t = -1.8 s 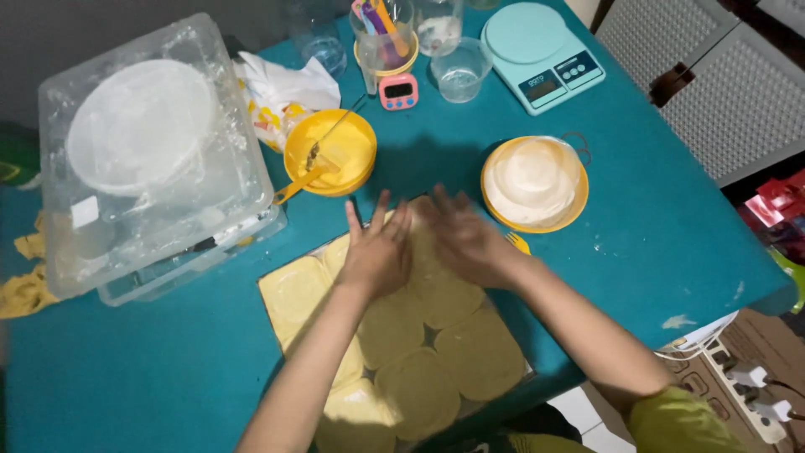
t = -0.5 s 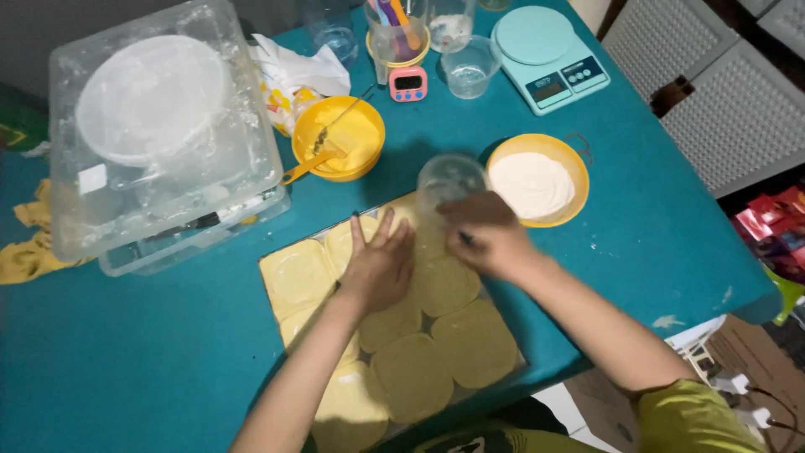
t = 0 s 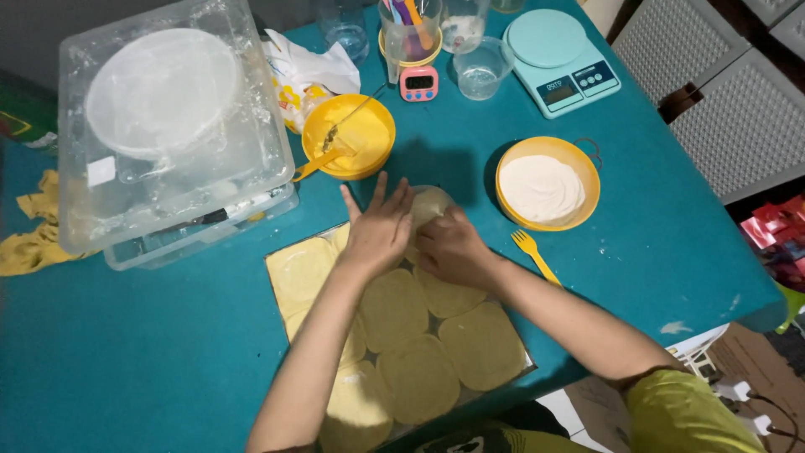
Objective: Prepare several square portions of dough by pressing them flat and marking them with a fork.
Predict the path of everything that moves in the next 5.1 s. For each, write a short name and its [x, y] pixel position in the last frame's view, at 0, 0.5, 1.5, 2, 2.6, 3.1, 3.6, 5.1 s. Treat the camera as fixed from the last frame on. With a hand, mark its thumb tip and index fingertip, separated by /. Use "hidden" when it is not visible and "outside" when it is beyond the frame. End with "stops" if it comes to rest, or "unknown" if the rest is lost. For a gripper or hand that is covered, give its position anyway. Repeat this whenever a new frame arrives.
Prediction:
clear plastic cup: [426, 216] [430, 212] [546, 189] stops
yellow plastic fork: [537, 258] [537, 258] [459, 234] [457, 243] [460, 238] [459, 216] [474, 235] [526, 266]
left hand: [404, 216]/[407, 189] [407, 213]/[407, 183] [281, 287]/[281, 251] [288, 286]/[286, 253] [287, 287]/[287, 254] [289, 288]/[290, 255] [290, 289]/[291, 256] [271, 283]/[275, 252]
right hand: [423, 255]/[421, 248] [439, 243]/[431, 236] [429, 239]/[428, 220] [425, 256]/[422, 239] [425, 245]/[424, 227] [423, 228]/[423, 212] [437, 244]/[436, 227] [487, 261]/[494, 244]

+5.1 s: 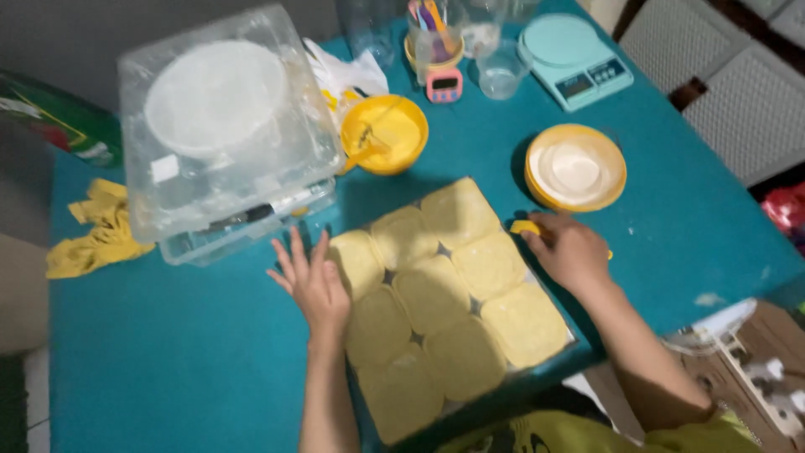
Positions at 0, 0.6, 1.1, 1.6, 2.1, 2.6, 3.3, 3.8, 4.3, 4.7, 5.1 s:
yellow plastic fork: [561, 240] [581, 253] stops
left hand: [328, 261]/[327, 235] [460, 269]/[457, 255] [482, 269]/[475, 248] [505, 316]/[479, 269] [438, 291]/[420, 251] [383, 283]/[360, 246] [388, 285]/[367, 250] stops
right hand: [527, 234]/[532, 218] [501, 248]/[498, 242] [508, 254]/[489, 241] [524, 294]/[514, 262] [492, 279]/[494, 240] [461, 295]/[462, 252] [468, 316]/[470, 270] [465, 298]/[468, 255] [474, 284]/[477, 247] [489, 277]/[491, 245] [499, 292]/[503, 253]

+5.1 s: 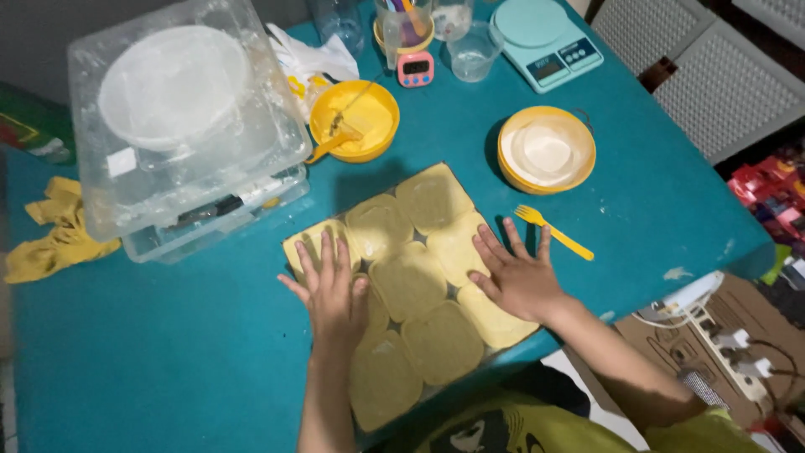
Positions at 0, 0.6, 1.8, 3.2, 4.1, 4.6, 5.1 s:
left hand: [362, 274]/[341, 240] [363, 271]/[342, 238] [362, 272]/[343, 236] [366, 272]/[346, 238] [455, 283]/[433, 240] [465, 281]/[444, 242] [475, 317]/[451, 280]
right hand: [475, 273]/[479, 234] [455, 293]/[457, 249] [465, 286]/[468, 250] [433, 241]/[430, 232] [479, 275]/[472, 240] [468, 281]/[460, 248] [468, 258]/[460, 228]

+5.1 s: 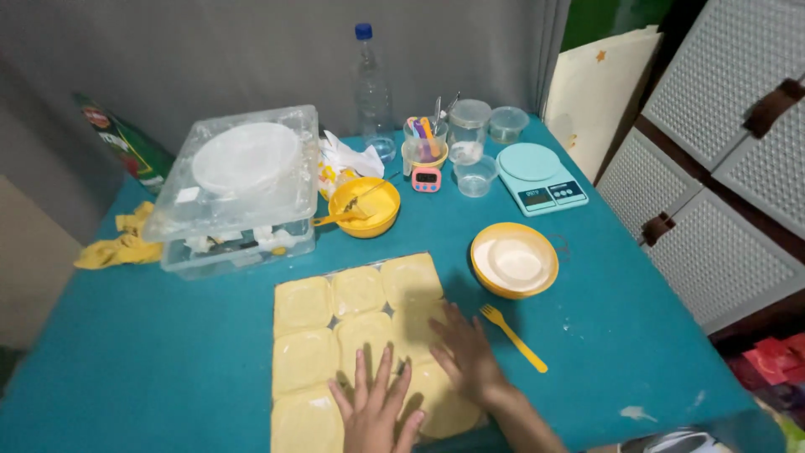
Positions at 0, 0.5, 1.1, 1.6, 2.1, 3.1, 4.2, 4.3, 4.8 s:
clear plastic cup: [516, 258] [516, 258] [516, 258] [516, 258] [516, 258] [531, 264] [427, 333] [428, 331] [439, 333]
left hand: [423, 411]/[407, 365] [327, 415]/[324, 378] [282, 376]/[294, 348] [283, 379]/[295, 350] [285, 379]/[294, 350] [280, 375]/[290, 348] [285, 382]/[292, 354] [288, 378]/[297, 351] [458, 325]/[458, 293]
right hand: [435, 353]/[434, 323] [436, 363]/[446, 326] [416, 381]/[435, 341] [392, 366]/[410, 327] [416, 371]/[432, 333] [508, 273]/[524, 271] [427, 370]/[425, 362] stops

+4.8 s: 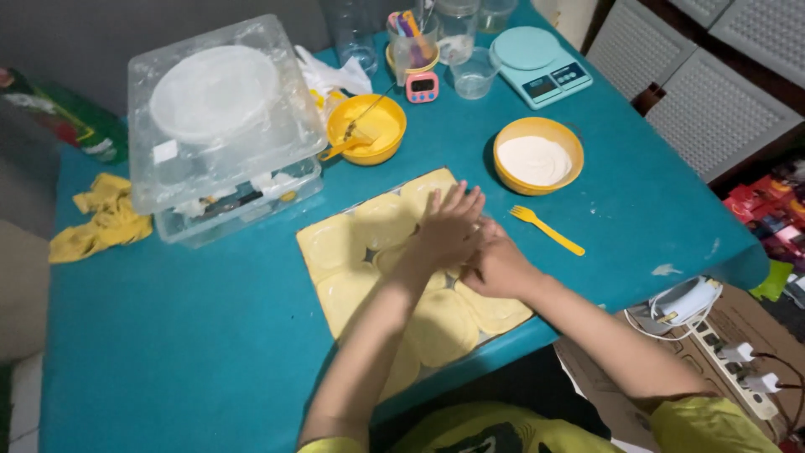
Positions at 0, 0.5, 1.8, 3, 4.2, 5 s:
clear plastic cup: [468, 234] [475, 202] [542, 143] stops
yellow plastic fork: [548, 230] [548, 230] [487, 245] [501, 222] [514, 224] [551, 232]
left hand: [487, 222]/[479, 192] [437, 214]/[446, 188] [353, 245]/[343, 217] [353, 244]/[344, 221] [352, 244]/[344, 222] [392, 265]/[384, 236]
right hand: [469, 274]/[461, 265] [482, 232]/[481, 227] [457, 251]/[454, 237] [463, 235]/[462, 220] [476, 240]/[474, 224] [510, 284]/[489, 269]

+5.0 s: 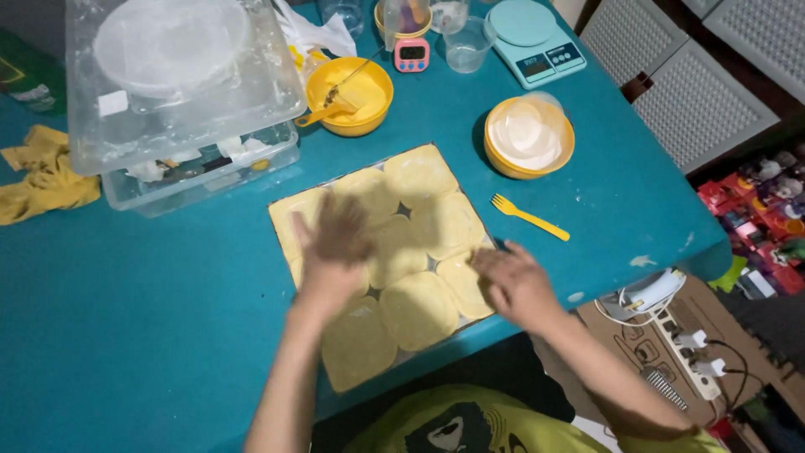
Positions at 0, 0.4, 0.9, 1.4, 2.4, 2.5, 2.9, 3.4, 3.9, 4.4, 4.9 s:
left hand: [375, 249]/[368, 218] [471, 315]/[449, 275] [478, 304]/[455, 273] [461, 282]/[441, 254] [519, 342]/[494, 290] [526, 340]/[491, 269] [539, 346]/[500, 259] [547, 372]/[514, 276] [538, 372]/[524, 288] [497, 379]/[460, 282] [480, 367]/[454, 267]
right hand: [495, 274]/[474, 257] [491, 292]/[473, 269] [490, 281]/[483, 260] [496, 251]/[492, 239] [507, 313]/[495, 272] [513, 309]/[497, 273] [536, 306]/[521, 285] [551, 304]/[538, 296] [538, 308]/[525, 282] [489, 341]/[481, 301] [474, 335]/[471, 311]

